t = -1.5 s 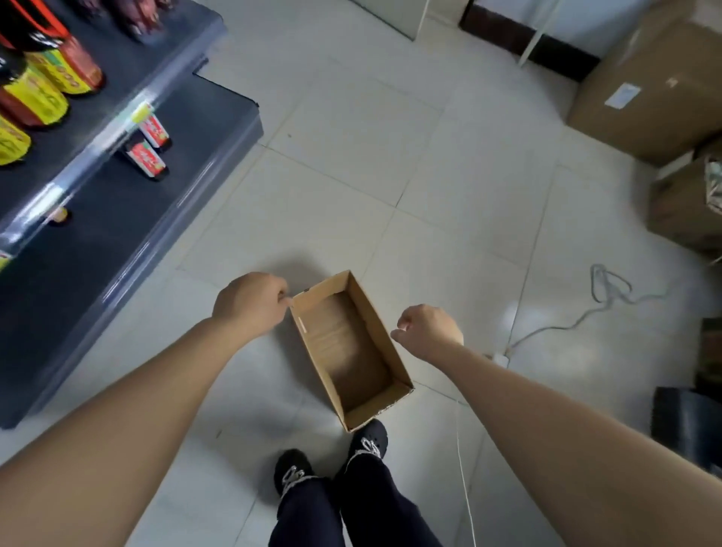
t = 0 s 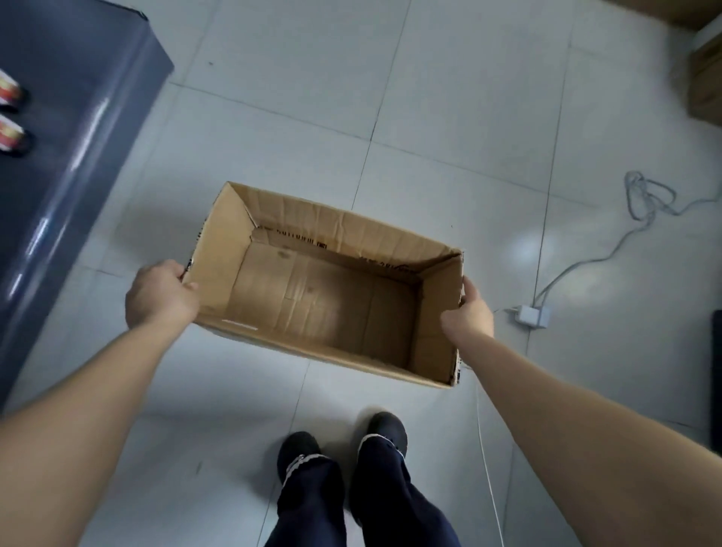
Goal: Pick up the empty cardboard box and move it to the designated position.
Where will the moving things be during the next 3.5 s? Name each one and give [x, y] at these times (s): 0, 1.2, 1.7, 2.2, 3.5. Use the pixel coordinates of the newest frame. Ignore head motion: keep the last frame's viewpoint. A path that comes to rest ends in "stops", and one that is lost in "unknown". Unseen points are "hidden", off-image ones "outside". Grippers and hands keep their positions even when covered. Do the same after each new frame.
empty brown cardboard box: [327, 288] hidden hidden outside outside

